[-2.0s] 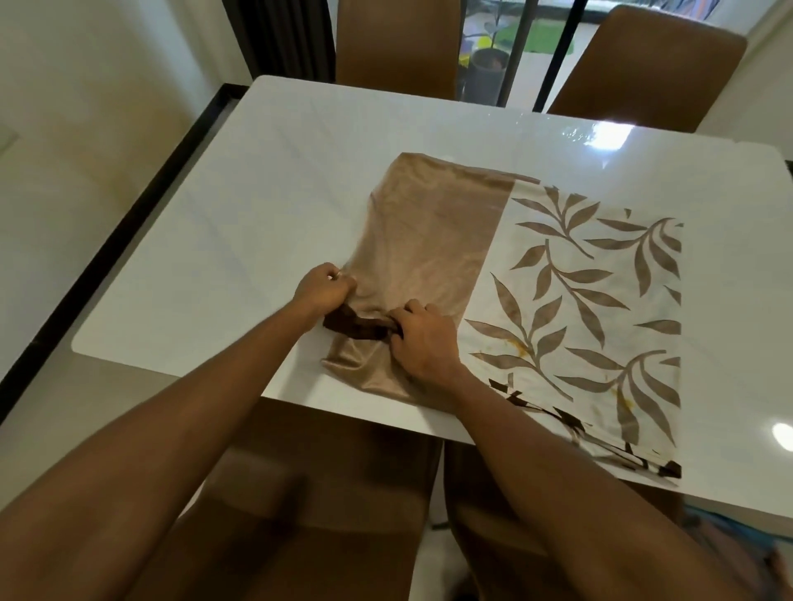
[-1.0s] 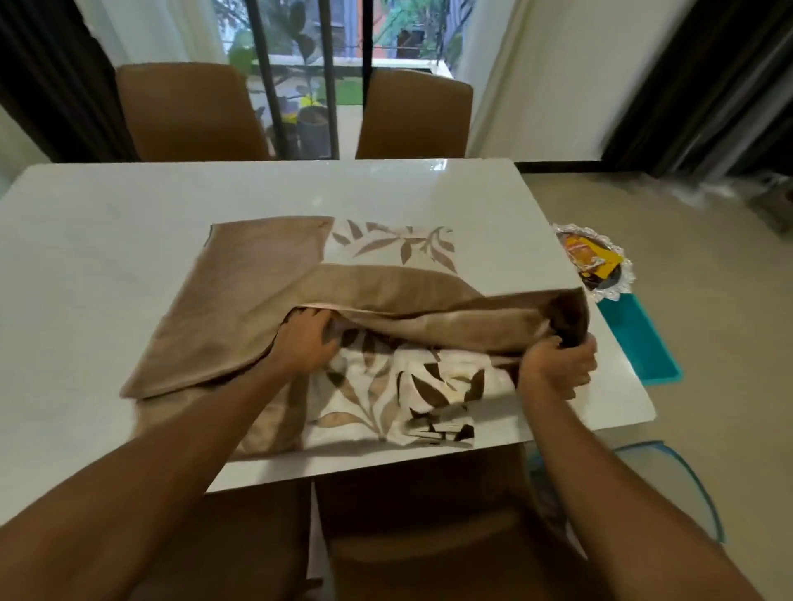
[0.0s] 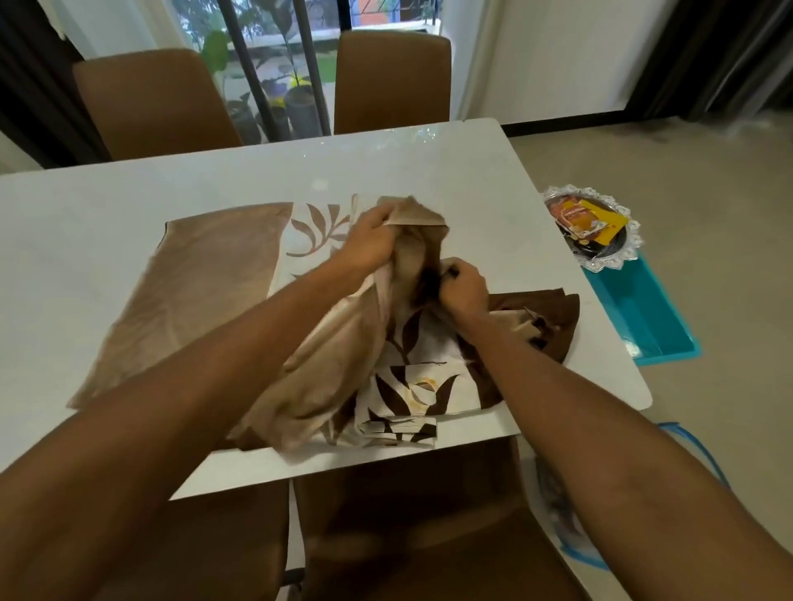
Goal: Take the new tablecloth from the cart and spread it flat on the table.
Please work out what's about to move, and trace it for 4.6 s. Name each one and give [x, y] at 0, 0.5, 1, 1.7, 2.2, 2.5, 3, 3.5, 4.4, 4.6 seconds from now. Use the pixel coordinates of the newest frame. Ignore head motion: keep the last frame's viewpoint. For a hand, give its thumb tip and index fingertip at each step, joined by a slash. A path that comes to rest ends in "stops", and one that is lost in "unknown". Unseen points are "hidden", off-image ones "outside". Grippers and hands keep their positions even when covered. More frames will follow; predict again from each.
brown and cream leaf-patterned tablecloth: [328, 328] [345, 315] [319, 326] [252, 349] [221, 322] [218, 320] [272, 303] [279, 306] [299, 313] [297, 313]
left hand: [407, 217]/[417, 213] [351, 289]/[345, 275] [274, 346]/[240, 320] [275, 364]/[276, 326] [272, 299]/[236, 296] [289, 322]/[268, 292] [333, 271]/[310, 256] [330, 313]/[314, 287] [411, 363]/[411, 373] [365, 370]/[370, 371]
right hand: [450, 278]/[434, 271] [433, 301]/[440, 284] [470, 315]/[470, 298] [341, 347]/[366, 313] [271, 290]/[286, 268] [298, 303]/[317, 274] [336, 241]/[339, 224] [356, 299]/[365, 282] [453, 374]/[443, 358] [444, 369]/[434, 355]

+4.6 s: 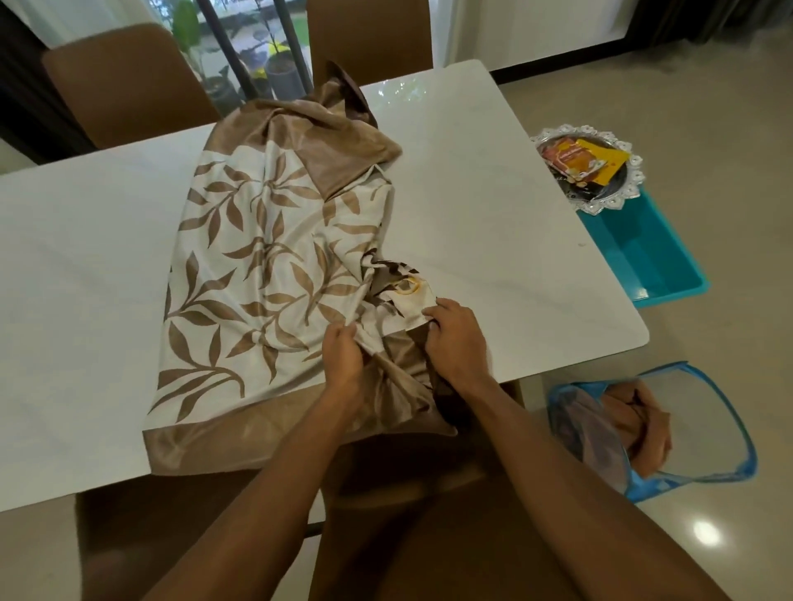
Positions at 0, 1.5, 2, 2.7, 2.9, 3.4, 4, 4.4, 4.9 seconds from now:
brown and cream leaf-patterned tablecloth: [285, 279] [282, 293] [237, 300] [232, 298] [283, 288] [315, 285] [407, 262] [399, 263] [409, 245]
left hand: [357, 329]/[362, 330] [206, 389]/[196, 378] [35, 427]/[43, 427] [174, 398]/[180, 364] [230, 374]/[237, 341] [355, 267]/[340, 249] [280, 200]/[281, 196] [361, 227]/[350, 203] [272, 174]/[279, 173]
right hand: [437, 323]/[426, 310] [271, 375]/[280, 347] [247, 386]/[262, 346] [296, 391]/[313, 350] [344, 393]/[360, 352] [387, 259]/[397, 236] [486, 237]/[502, 226] [398, 206]/[404, 188] [432, 201]/[440, 177]

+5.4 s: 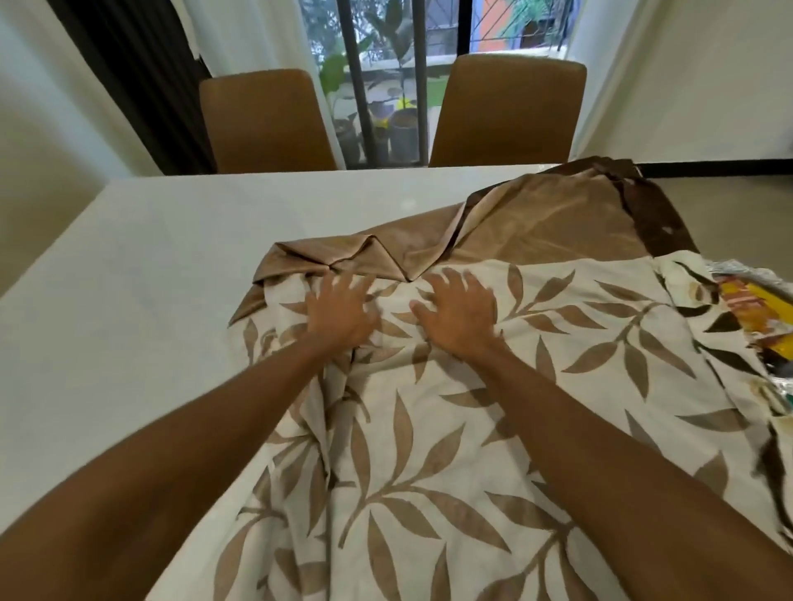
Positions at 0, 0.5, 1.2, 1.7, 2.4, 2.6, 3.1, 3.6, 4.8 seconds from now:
brown and cream leaf-patterned tablecloth: [496, 384] [472, 359] [445, 333] [424, 315] [426, 305] [427, 306] [422, 308] [397, 319] [346, 368]
left hand: [377, 305]/[368, 278] [341, 279]/[331, 244] [292, 212]/[270, 206] [375, 243]/[354, 213] [378, 233]/[359, 189] [377, 221]/[358, 192] [313, 268]/[298, 245] [266, 247]/[262, 228] [172, 426]/[166, 384]
right hand: [416, 305]/[426, 280] [412, 302]/[428, 279] [392, 265]/[414, 240] [393, 229]/[405, 210] [391, 227]/[404, 217] [382, 238]/[398, 218] [344, 255]/[357, 236] [326, 251]/[350, 229] [227, 404]/[254, 369]

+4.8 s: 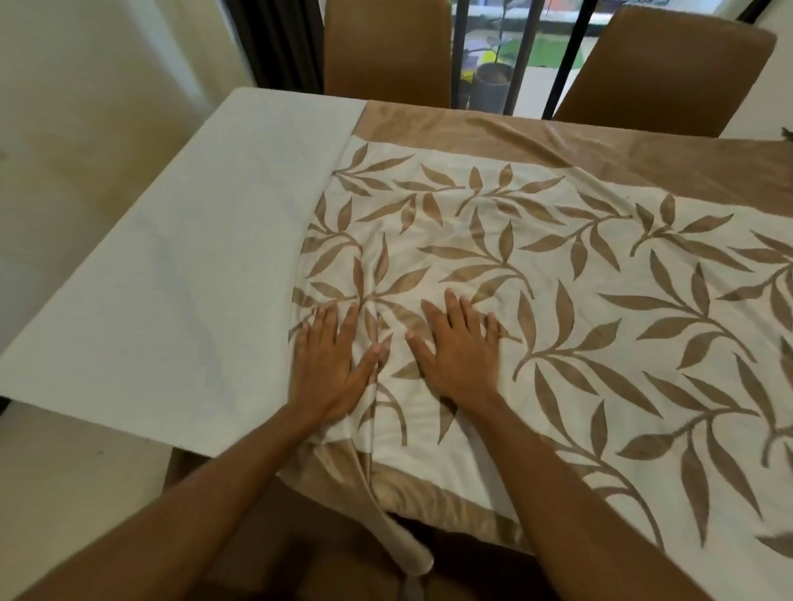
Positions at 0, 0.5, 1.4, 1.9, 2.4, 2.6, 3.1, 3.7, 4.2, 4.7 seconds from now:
brown and cream leaf-patterned tablecloth: [558, 316] [537, 319] [520, 324] [519, 331] [521, 334] [524, 335] [568, 339] [713, 364] outside [789, 378]
left hand: [373, 346]/[353, 304] [342, 396]/[318, 354] [298, 416]/[276, 374] [268, 403]/[254, 358] [278, 415]/[256, 376] [288, 415]/[270, 378] [733, 521]/[723, 486] outside outside outside
right hand: [413, 334]/[429, 305] [385, 363]/[398, 335] [371, 423]/[378, 377] [384, 450]/[392, 405] [379, 481]/[385, 427] [476, 461]/[483, 421] outside outside outside outside

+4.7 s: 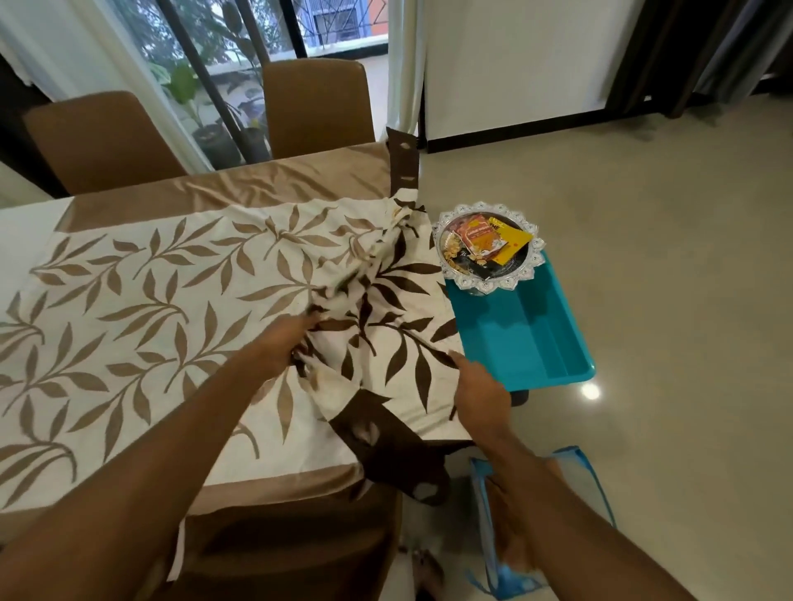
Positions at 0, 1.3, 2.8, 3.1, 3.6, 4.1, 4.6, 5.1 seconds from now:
brown and cream leaf-patterned tablecloth: [235, 322] [277, 299] [292, 255] [298, 255] [300, 263] [291, 281] [278, 292] [257, 315]
left hand: [323, 315]/[328, 323] [390, 240]/[382, 230] [320, 185]/[290, 169] [338, 182]/[314, 177] [334, 171]/[317, 161] [224, 199]/[207, 207] [283, 247]/[252, 232] [285, 314]/[223, 312]
right hand: [466, 377]/[456, 349] [406, 250]/[407, 241] [374, 181]/[380, 166] [370, 169]/[377, 156] [382, 151]/[388, 139] [348, 198]/[349, 183] [326, 241]/[331, 225] [322, 325]/[328, 303]

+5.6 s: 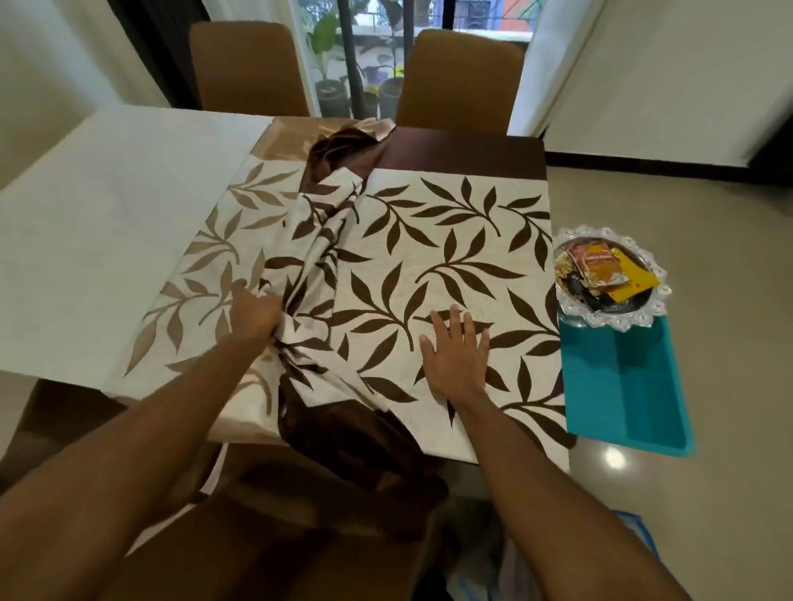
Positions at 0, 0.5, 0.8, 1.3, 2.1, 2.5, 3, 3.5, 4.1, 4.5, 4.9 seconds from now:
brown and cream leaf-patterned tablecloth: [359, 285] [367, 282] [349, 286] [316, 281] [288, 276] [230, 274] [201, 272] [197, 270] [225, 274] [165, 261] [98, 250]
left hand: [273, 293]/[243, 282] [303, 367]/[278, 335] [221, 347]/[210, 347] [208, 350]/[223, 357] [60, 314]/[58, 311] [14, 312]/[10, 277] [31, 288]/[40, 272] [90, 287]/[103, 260] [107, 237]/[110, 220] [60, 256]/[79, 245] [1, 227]/[34, 213]
right hand: [426, 338]/[438, 314] [379, 365]/[401, 336] [378, 365]/[400, 338] [277, 359]/[295, 334] [191, 347]/[227, 321] [183, 333]/[217, 322] [152, 315]/[181, 293] [153, 275]/[180, 266] [174, 261]/[201, 246] [144, 253]/[172, 245] [69, 250]/[106, 239]

